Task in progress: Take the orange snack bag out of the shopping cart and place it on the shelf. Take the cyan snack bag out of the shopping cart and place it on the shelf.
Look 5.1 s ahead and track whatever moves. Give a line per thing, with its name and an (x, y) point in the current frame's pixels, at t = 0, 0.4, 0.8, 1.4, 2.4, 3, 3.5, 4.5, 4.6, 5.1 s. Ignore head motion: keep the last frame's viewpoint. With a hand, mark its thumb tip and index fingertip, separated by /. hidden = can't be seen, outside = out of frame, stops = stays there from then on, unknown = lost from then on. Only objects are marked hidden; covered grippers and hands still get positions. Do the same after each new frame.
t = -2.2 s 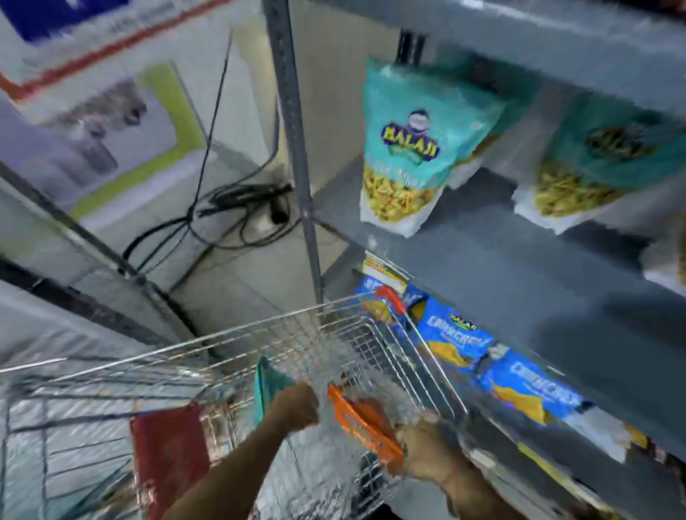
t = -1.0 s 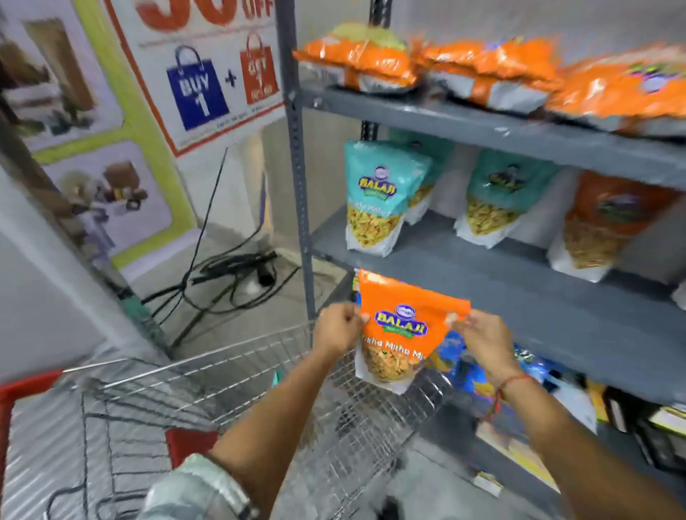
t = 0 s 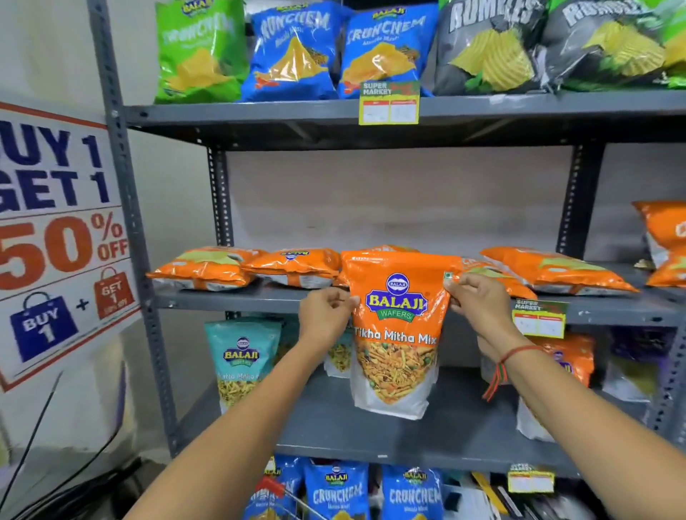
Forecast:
orange Balaji Tikha Mitha Mix pouch: (396, 332) (436, 387) (449, 381) (445, 375) hidden hidden (441, 377) stops
cyan Balaji Khatta Mitha Mix pouch: outside outside outside outside outside outside (211, 499) (324, 367) (323, 375) (335, 365)
left hand: (356, 297)/(356, 305) (404, 361)/(404, 372) (425, 361)/(424, 368) (397, 361)/(392, 360) outside outside (182, 503)/(176, 513) (291, 328)/(286, 336) (291, 343)/(288, 350) (312, 348)/(310, 349)
right hand: (446, 279)/(446, 293) (473, 344)/(469, 345) (483, 346)/(482, 350) (460, 338)/(474, 343) outside outside (266, 466)/(260, 473) (364, 334)/(366, 343) (362, 348)/(362, 357) (364, 351)/(363, 356)

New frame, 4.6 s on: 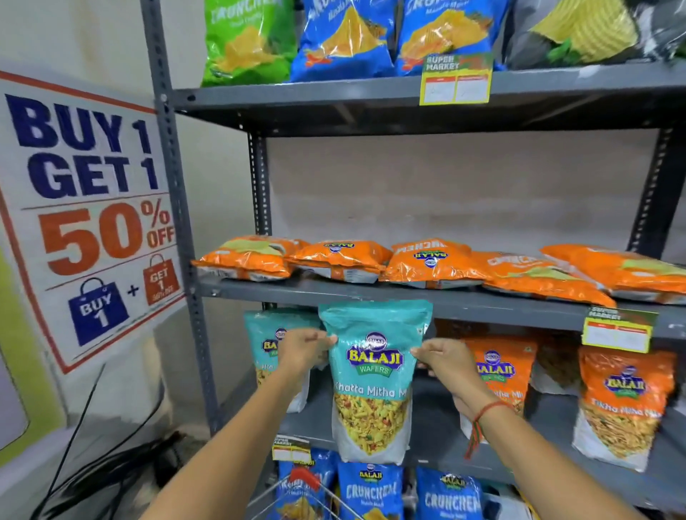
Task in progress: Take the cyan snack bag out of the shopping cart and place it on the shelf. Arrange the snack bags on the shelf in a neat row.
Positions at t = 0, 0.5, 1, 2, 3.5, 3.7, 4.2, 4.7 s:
cyan Balaji Khatta Mitha Mix pouch: (373, 378) (379, 367) (382, 368) stops
left hand: (337, 340)/(333, 347) (353, 344)/(351, 346) (360, 358)/(356, 353) (378, 398)/(365, 391) (516, 439)/(502, 425) (570, 454)/(557, 433) (625, 458)/(585, 434) (586, 448)/(541, 419)
right hand: (412, 350)/(413, 360) (408, 351)/(407, 356) (399, 363)/(402, 356) (401, 425)/(424, 397) (544, 455)/(561, 431) (614, 461)/(633, 446) (625, 458)/(637, 440) (622, 449)/(644, 453)

